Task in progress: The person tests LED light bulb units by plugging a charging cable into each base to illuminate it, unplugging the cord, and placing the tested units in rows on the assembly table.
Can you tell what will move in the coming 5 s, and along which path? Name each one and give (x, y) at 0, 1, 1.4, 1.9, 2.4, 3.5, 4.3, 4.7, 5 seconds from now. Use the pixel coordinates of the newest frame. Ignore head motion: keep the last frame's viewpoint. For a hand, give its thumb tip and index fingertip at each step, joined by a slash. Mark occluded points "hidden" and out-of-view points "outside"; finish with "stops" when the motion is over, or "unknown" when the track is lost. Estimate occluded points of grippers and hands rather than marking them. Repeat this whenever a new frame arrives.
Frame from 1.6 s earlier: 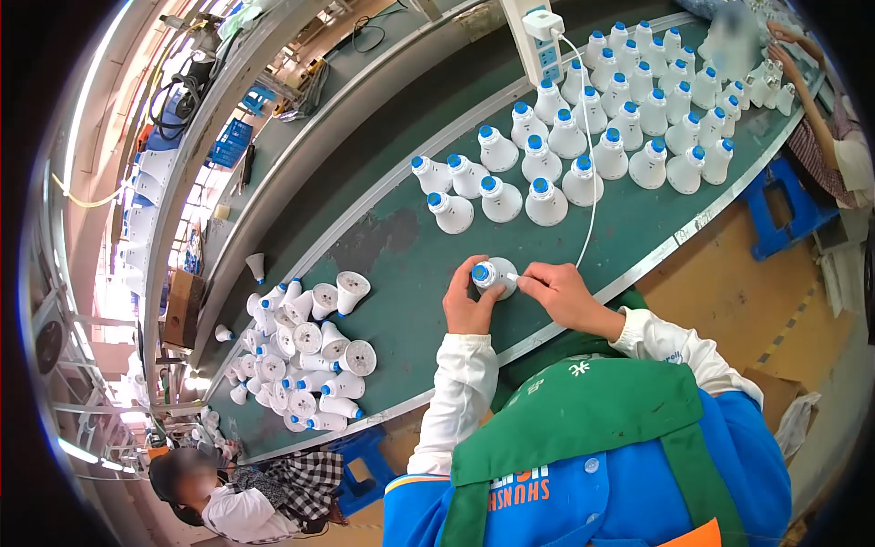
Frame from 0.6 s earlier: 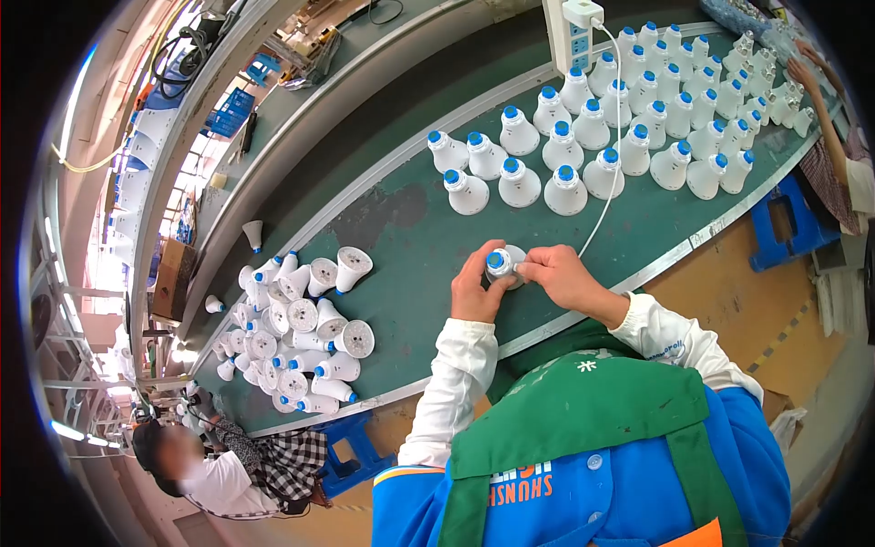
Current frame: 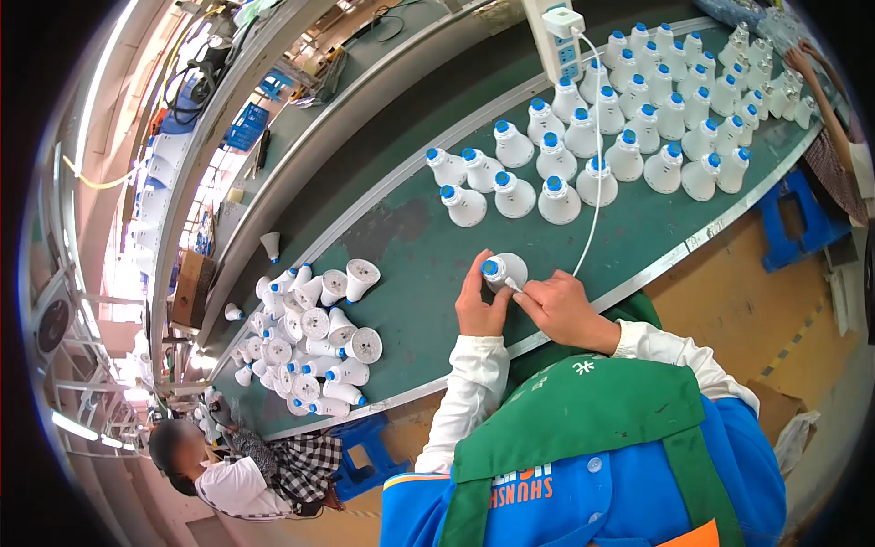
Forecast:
white charging cable: (599, 194) (602, 193) (606, 198) (593, 197) (591, 188) (582, 185) (621, 186) stops
white bulb with blue cap: (505, 272) (504, 271) (504, 271) (504, 270) (506, 268) (503, 269) (505, 270) (509, 253) (519, 229)
left hand: (505, 287)/(485, 252) (504, 283)/(485, 255) (509, 282)/(486, 255) (501, 284)/(485, 256) (502, 284)/(486, 255) (507, 285)/(484, 256) (509, 277)/(487, 253) (517, 261)/(491, 238) (525, 234)/(500, 213)
right hand: (520, 298)/(536, 303) (524, 296)/(541, 305) (533, 293)/(548, 302) (518, 291)/(532, 301) (515, 288)/(527, 296) (516, 291)/(529, 299) (560, 290)/(573, 296) stops

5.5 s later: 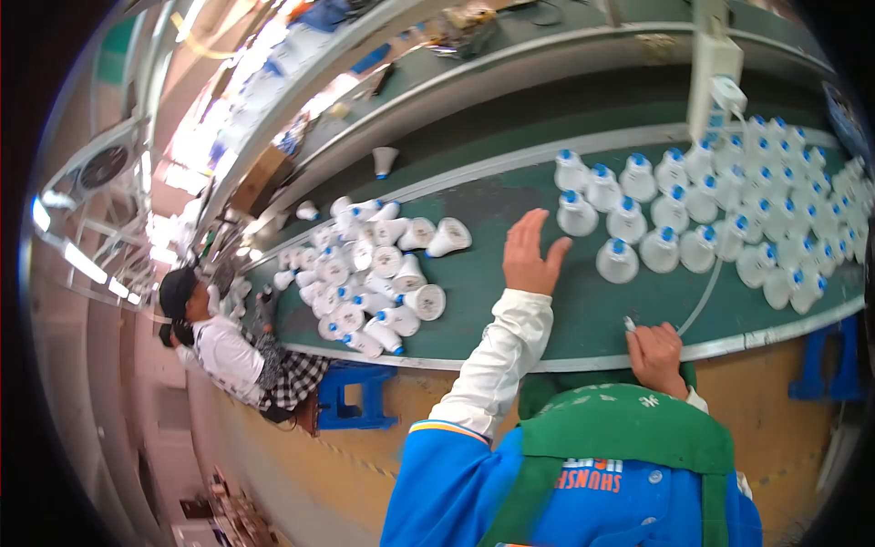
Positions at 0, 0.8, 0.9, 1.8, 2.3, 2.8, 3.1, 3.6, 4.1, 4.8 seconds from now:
white charging cable: (715, 273) (693, 281) (693, 275) (697, 249) (693, 249) (692, 242) (692, 239) (690, 263) stops
white bulb with blue cap: (450, 237) (530, 269) (555, 292) (586, 293) (583, 291) (582, 292) (581, 291) (586, 296) stops
left hand: (560, 242)/(540, 214) (531, 292)/(522, 256) (553, 305)/(552, 270) (579, 305)/(585, 270) (572, 304)/(584, 268) (573, 303)/(585, 272) (571, 303)/(585, 273) (577, 311)/(580, 271) stops
right hand: (631, 334)/(639, 342) (620, 327)/(623, 335) (608, 324)/(610, 328) (603, 304)/(600, 317) (593, 306)/(596, 322) (590, 306)/(590, 323) (587, 300)/(589, 318) (590, 333)/(598, 337) stops

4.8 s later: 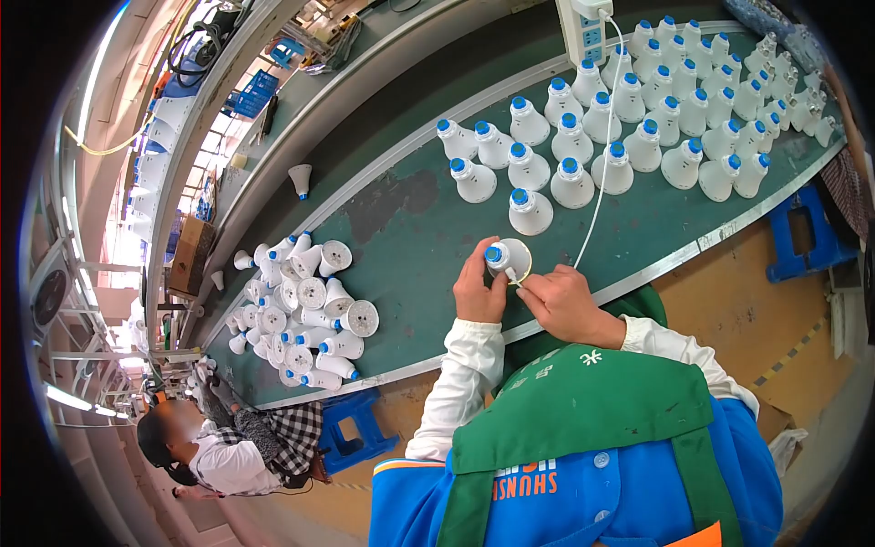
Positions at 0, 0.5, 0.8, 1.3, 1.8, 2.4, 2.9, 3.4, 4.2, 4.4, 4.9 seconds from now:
white charging cable: (603, 183) (604, 182) (603, 182) (634, 176) (634, 171) (630, 202) (629, 213) (613, 198) (596, 167) (596, 165) (591, 157)
white bulb with blue cap: (509, 258) (509, 259) (509, 259) (489, 225) (490, 206) stops
white bulb with blue cap: hidden hidden hidden hidden hidden (350, 247) (433, 232) (436, 297) (489, 273) stops
left hand: (503, 270)/(492, 239) (503, 272)/(492, 239) (504, 271)/(491, 239) (501, 225)/(465, 213) (448, 234)/(417, 206) (339, 244)/(339, 241) (439, 254)/(417, 219) (442, 311)/(418, 276) (499, 284)/(477, 260) stops
right hand: (523, 293)/(532, 295) (523, 293)/(532, 295) (523, 294)/(533, 296) (567, 286)/(580, 295) (573, 271)/(580, 275) (573, 264)/(578, 267) (567, 269)/(575, 270) (550, 281)/(556, 280) (507, 282)/(514, 289) stops

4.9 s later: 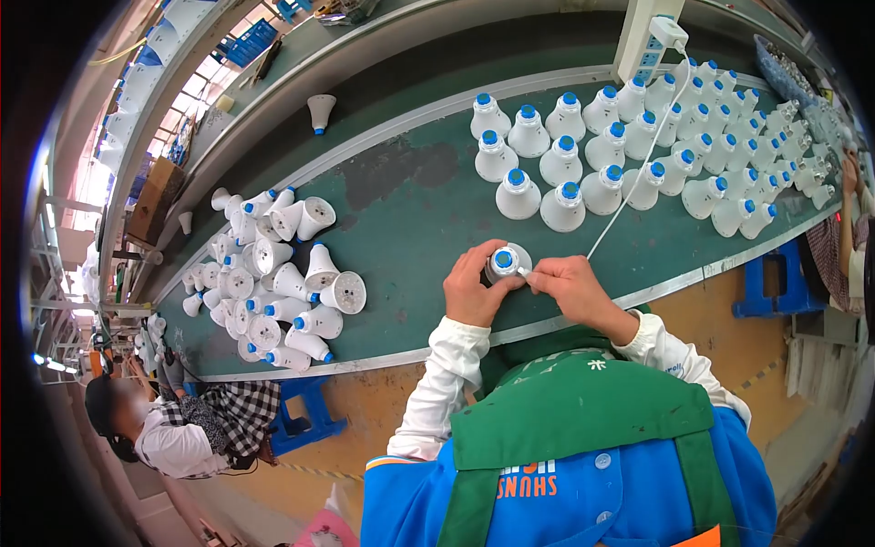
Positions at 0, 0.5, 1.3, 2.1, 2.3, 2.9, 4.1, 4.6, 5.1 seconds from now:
white charging cable: (643, 171) (639, 169) (642, 196) (622, 218) (625, 200) (630, 190) (650, 190) (651, 190) (660, 183)
white bulb with blue cap: (509, 264) (507, 262) (515, 263) (516, 263) (513, 264) (513, 263) (521, 263) (521, 265) (529, 267)
right hand: (532, 277)/(537, 289) (524, 276)/(532, 288) (531, 289)/(543, 297) (533, 294)/(542, 300) (528, 292)/(539, 299) (529, 289)/(538, 295) (539, 287)/(549, 295) (541, 288)/(551, 296) (560, 274)/(566, 274)

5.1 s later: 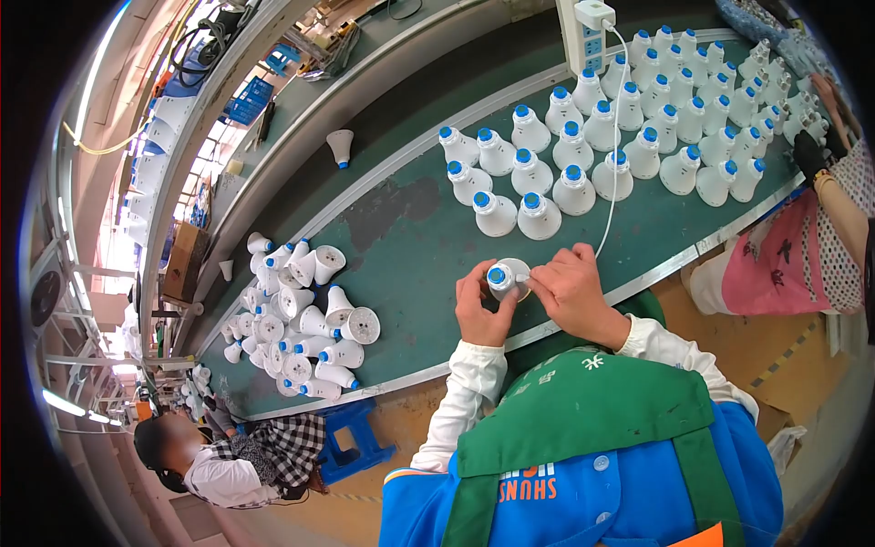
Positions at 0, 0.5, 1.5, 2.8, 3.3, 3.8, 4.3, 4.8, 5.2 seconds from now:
white charging cable: (615, 171) (615, 177) (643, 193) (658, 208) (658, 209) (659, 215) (654, 206) (627, 182) (627, 193)
white bulb with blue cap: (509, 279) (514, 272) (539, 274) (551, 274) (551, 275) (553, 278) (539, 300) (507, 280) (478, 285)
left hand: (510, 291)/(490, 262) (513, 290)/(487, 278) (545, 319)/(517, 282) (550, 317)/(531, 290) (548, 318)/(530, 291) (548, 319)/(530, 294) (513, 294)/(519, 261) (492, 284)/(484, 259) (478, 289)/(455, 270)
right hand: (533, 281)/(539, 280) (538, 298)/(529, 289) (548, 287)/(524, 269) (559, 299)/(530, 276) (559, 303)/(536, 284) (553, 307)/(539, 300) (545, 312)/(522, 299) (557, 346)/(561, 339) (548, 322)/(565, 322)

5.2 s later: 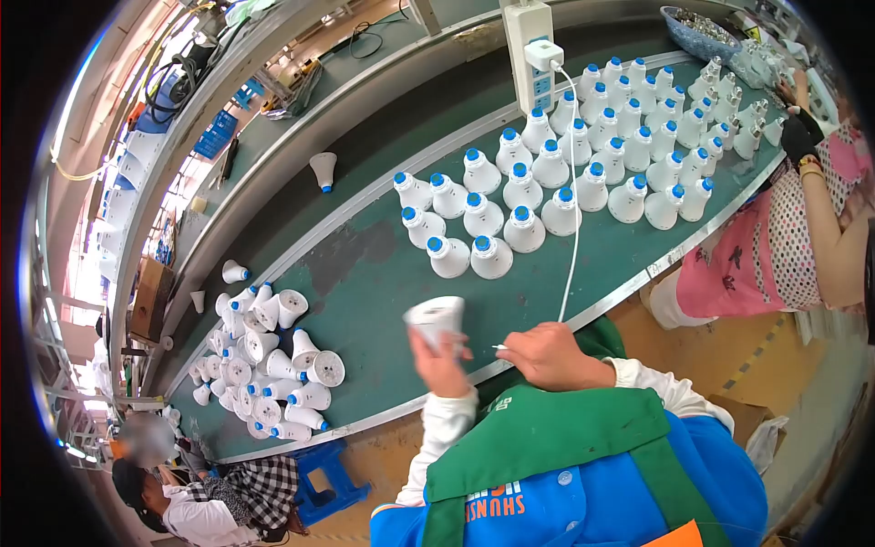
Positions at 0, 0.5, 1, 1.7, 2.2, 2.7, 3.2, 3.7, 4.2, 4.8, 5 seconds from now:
white charging cable: (576, 226) (611, 218) (572, 197) (561, 169) stops
white bulb with blue cap: (489, 256) (489, 256) (489, 256) (496, 250) (530, 236) (550, 233) (547, 262) (561, 246) (576, 241) (568, 238) (568, 242)
white bulb with blue cap: (447, 256) (447, 256) (447, 256) (447, 256) (447, 256) (492, 257) (491, 260) (493, 264) (532, 248) (521, 255) (521, 255)
white bulb with blue cap: (436, 324) (525, 289) (605, 255) stops
white bulb with blue cap: (413, 190) (413, 190) (413, 190) (422, 186) (462, 180) (510, 166) (518, 166) (535, 172) (560, 156) (539, 159) (528, 163)
white bulb with blue cap: (424, 227) (424, 227) (424, 227) (424, 227) (470, 224) (490, 220) (493, 219) (506, 221) (525, 195) (503, 199) (491, 203)
left hand: (435, 329)/(413, 312) (567, 277)/(568, 247) (514, 316)/(516, 286) (405, 176)/(418, 168) (435, 167)/(450, 157) (498, 134)/(512, 131) (511, 133)/(526, 132) (539, 143)/(542, 135) (580, 133)/(580, 120) (565, 124)/(573, 123) (529, 125)/(536, 117)
right hand: (504, 356)/(521, 354) (550, 344)/(567, 333) (483, 378)/(495, 363) (491, 309)/(482, 297) (511, 299)/(501, 285) (549, 297)/(529, 282) (562, 320)/(535, 310) (573, 287)/(557, 285) (595, 286)/(581, 287) (596, 278)/(583, 277) (592, 287)/(582, 281)

